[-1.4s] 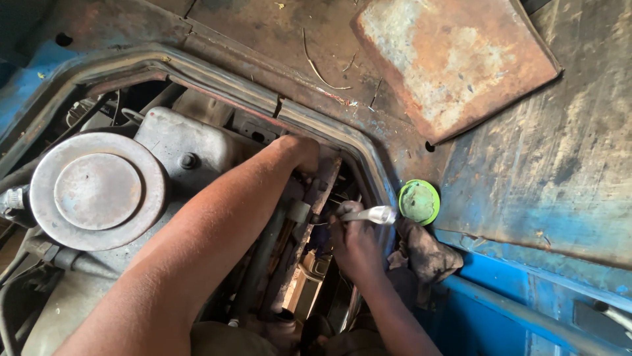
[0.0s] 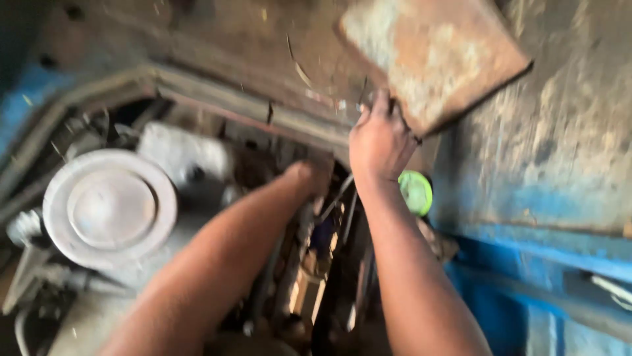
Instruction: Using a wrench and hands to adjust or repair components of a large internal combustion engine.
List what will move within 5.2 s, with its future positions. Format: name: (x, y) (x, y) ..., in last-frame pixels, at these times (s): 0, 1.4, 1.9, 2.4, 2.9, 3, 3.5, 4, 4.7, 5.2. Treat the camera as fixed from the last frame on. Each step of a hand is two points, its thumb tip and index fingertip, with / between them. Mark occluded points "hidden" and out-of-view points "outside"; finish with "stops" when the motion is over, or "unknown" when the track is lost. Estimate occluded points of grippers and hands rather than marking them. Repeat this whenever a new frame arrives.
silver offset ring wrench: (346, 185) (342, 165) (340, 165) (343, 165) (354, 194) (342, 206) (334, 252) (329, 224) (327, 214) (332, 201)
left hand: (300, 206)/(303, 195) (312, 187)/(315, 174) (312, 183)/(314, 176) (311, 187)/(310, 180) (315, 189)/(311, 175) (314, 189)/(312, 174) (315, 192)/(312, 173) (312, 185)/(317, 175) (312, 187)/(315, 176) (319, 184)/(320, 174)
right hand: (363, 109)/(377, 99) (353, 74)/(364, 76) (352, 73)/(362, 77) (348, 127)/(349, 135) (338, 199)/(339, 211) (323, 215)/(327, 229) (308, 256)/(306, 261) (329, 226)/(328, 205) (346, 156)/(350, 145) (355, 131)/(357, 132)

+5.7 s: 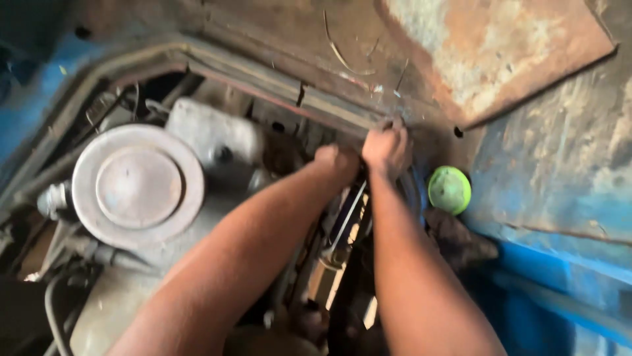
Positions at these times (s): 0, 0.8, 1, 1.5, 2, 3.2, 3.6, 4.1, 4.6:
left hand: (347, 174)/(348, 160) (343, 179)/(337, 161) (343, 180)/(339, 159) (344, 178)/(340, 156) (348, 179)/(344, 161) (345, 179)/(340, 160) (349, 158)/(347, 142) (350, 133)/(351, 119) (289, 125)/(299, 106)
right hand: (387, 112)/(395, 109) (359, 189)/(354, 196) (361, 203)/(351, 215) (358, 211)/(352, 215) (359, 186)/(368, 168) (384, 159)/(390, 141) (390, 152)/(387, 145) (387, 133)/(389, 138) (345, 200)/(348, 204)

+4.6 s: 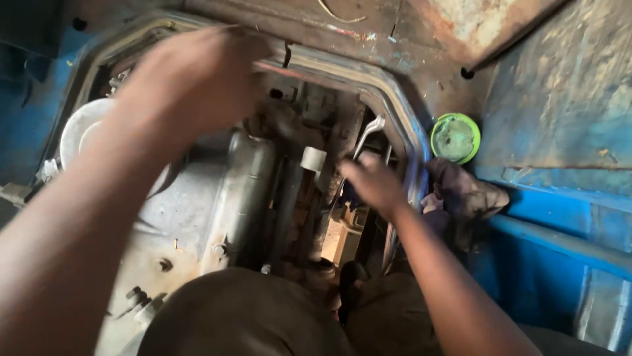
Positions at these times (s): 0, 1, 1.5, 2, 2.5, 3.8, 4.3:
silver offset ring wrench: (354, 158) (347, 230) (345, 230) (336, 243) (338, 230) (351, 230) (338, 233)
left hand: (257, 74)/(268, 54) (198, 74)/(193, 77) (198, 74)/(192, 73) (187, 77)/(178, 80) (198, 113)/(162, 129) (199, 84)/(176, 103) (196, 85)/(176, 101)
right hand: (346, 159)/(353, 164) (325, 246)/(329, 252) (329, 248)/(326, 237) (355, 233)/(362, 229) (350, 210)/(357, 213) (354, 238)/(356, 240) (329, 273)/(337, 257)

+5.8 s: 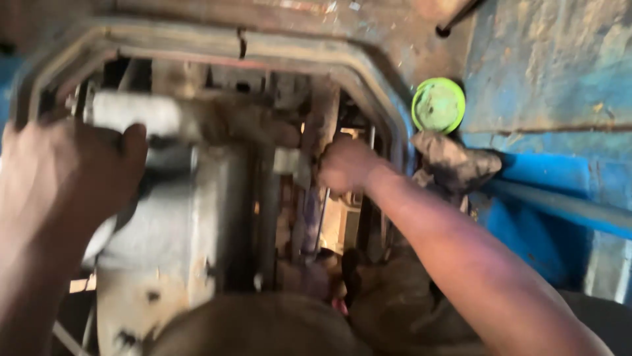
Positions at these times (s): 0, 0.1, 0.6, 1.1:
right hand: (335, 187)/(337, 181) (335, 187)/(336, 181) (337, 185)/(334, 177) (366, 226)/(338, 182)

